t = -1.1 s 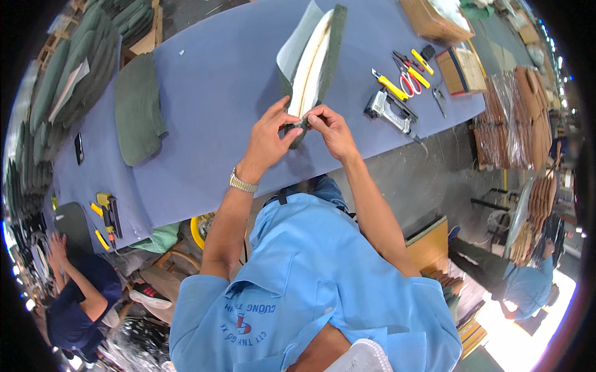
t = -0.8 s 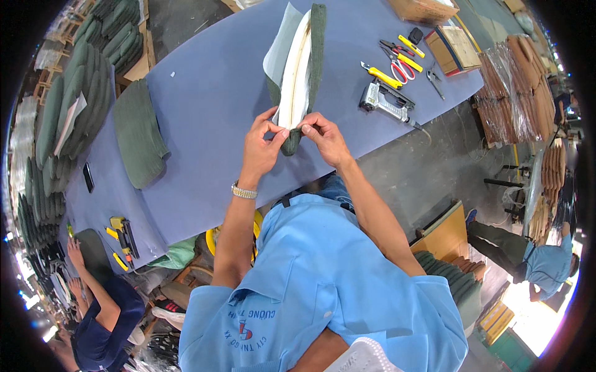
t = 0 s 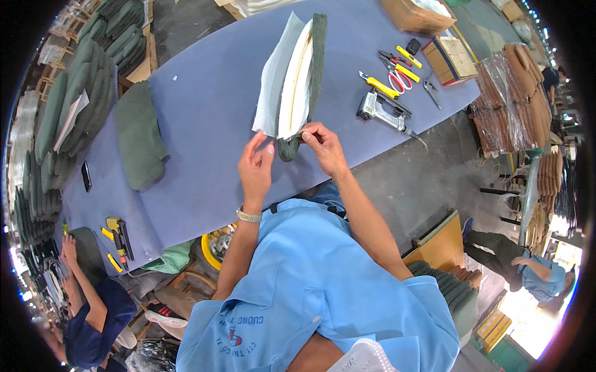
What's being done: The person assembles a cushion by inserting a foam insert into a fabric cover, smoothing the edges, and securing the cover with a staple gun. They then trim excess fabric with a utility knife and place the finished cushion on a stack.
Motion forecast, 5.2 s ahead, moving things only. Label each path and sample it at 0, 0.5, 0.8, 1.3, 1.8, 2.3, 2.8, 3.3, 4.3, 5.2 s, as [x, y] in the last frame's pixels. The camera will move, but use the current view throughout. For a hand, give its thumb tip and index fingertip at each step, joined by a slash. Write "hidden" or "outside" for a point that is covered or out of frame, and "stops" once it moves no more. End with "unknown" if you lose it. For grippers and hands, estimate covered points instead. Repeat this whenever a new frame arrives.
foam cushion with dark green fabric cover: [295, 84] [293, 80] [294, 83] [300, 78] [300, 82] [297, 81] [295, 82] [282, 76] [299, 80] [285, 83]
large yellow utility knife: [382, 87] [382, 87] [382, 87] [382, 87] [382, 87] [382, 87] [382, 87] [354, 88] [375, 115] [306, 113]
left hand: [270, 148]/[262, 133] [290, 143]/[285, 135] [282, 139]/[279, 139] [294, 143]/[291, 135] [289, 145]/[286, 144] [287, 151]/[283, 150] [285, 145]/[282, 146] [275, 134]/[272, 135] [285, 139]/[275, 142] [283, 137]/[278, 140]
right hand: [303, 134]/[300, 135] [301, 134]/[301, 133] [301, 135]/[303, 137] [300, 129]/[307, 134] [300, 138]/[306, 140] [352, 102]/[349, 101] [379, 88]/[379, 82] [359, 87]/[359, 77] [393, 113]/[371, 106] [296, 103]/[295, 115]

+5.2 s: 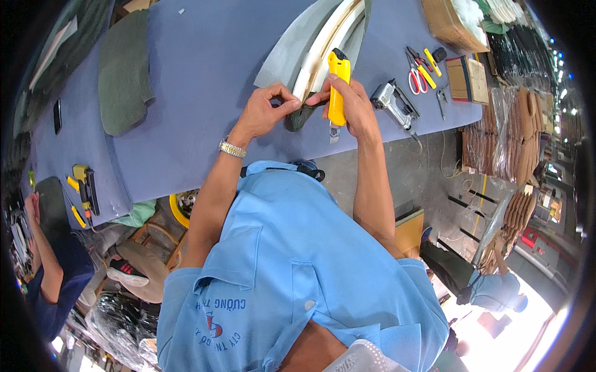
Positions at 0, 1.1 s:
foam cushion with dark green fabric cover: [322, 50] [220, 93]
large yellow utility knife: [338, 89] [453, 81]
left hand: [299, 105]/[292, 107] [153, 67]/[156, 30]
right hand: [330, 75]/[323, 87] [486, 103]/[464, 58]

